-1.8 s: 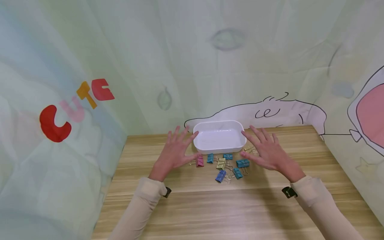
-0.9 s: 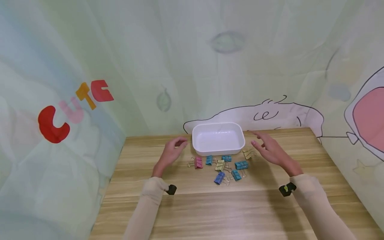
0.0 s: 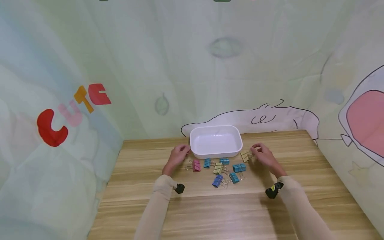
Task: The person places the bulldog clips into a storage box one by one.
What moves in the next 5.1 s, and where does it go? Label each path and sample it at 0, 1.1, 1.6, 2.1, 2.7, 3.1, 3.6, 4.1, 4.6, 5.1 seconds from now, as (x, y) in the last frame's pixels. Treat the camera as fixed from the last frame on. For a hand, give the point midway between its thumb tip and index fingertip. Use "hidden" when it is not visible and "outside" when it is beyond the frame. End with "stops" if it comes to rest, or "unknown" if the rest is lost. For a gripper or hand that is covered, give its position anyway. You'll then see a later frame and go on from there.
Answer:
small yellow bulldog clip: (245, 157) (244, 158) (247, 154) (244, 141) (234, 136) (223, 139) stops
right hand: (244, 147) (240, 151) (243, 146) (238, 135) (228, 130) (228, 129) (232, 139) (235, 155) (233, 167) (236, 168)

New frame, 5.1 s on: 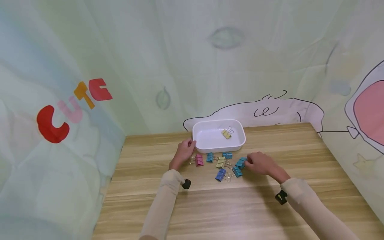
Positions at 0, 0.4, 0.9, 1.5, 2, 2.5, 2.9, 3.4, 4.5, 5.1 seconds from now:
large teal bulldog clip: (241, 163) (245, 163) (246, 155) (236, 142) (233, 136) (230, 143) stops
right hand: (239, 163) (240, 158) (242, 150) (231, 137) (226, 131) (224, 126) (227, 130) (227, 142) (227, 171) (228, 170)

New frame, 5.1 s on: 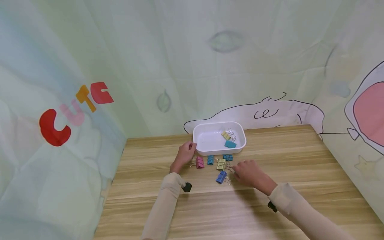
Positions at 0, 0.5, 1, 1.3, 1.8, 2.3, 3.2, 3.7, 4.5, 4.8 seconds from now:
teal bulldog clip: hidden (240, 172) (241, 158) (237, 149) (230, 138) (225, 133) (217, 146) stops
right hand: (229, 172) (236, 167) (237, 154) (233, 145) (226, 135) (220, 129) (222, 137) (221, 152) (218, 176) (218, 181)

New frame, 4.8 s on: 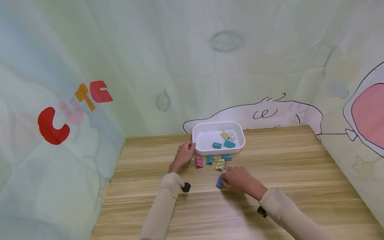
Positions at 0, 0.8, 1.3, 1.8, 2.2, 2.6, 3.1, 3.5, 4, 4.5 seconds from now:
blue bulldog clip: (220, 181) (220, 184) (222, 174) (217, 156) (210, 146) (208, 141) (202, 143) stops
right hand: (217, 180) (217, 182) (217, 172) (212, 153) (204, 143) (201, 137) (200, 133) (202, 135) (208, 146) (216, 157)

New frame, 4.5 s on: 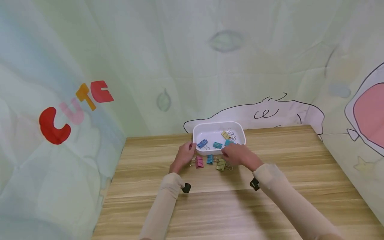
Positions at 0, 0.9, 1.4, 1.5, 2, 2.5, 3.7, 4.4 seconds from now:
large yellow bulldog clip: (221, 164) (220, 168) (219, 171) (219, 172) (221, 173) (220, 167) (211, 140) (210, 142)
right hand: (217, 157) (218, 168) (217, 170) (217, 170) (216, 169) (213, 161) (205, 135) (207, 132)

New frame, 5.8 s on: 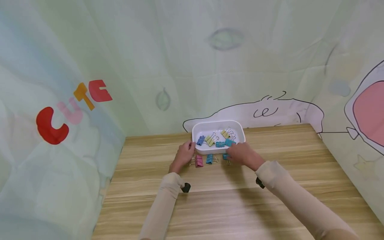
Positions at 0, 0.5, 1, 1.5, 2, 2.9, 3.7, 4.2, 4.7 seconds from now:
teal bulldog clip: (226, 157) (225, 157) (224, 158) (226, 161) (226, 148) (225, 131) (220, 140) stops
right hand: (222, 157) (224, 156) (222, 156) (222, 156) (221, 145) (219, 128) (215, 132) (211, 147) (210, 159)

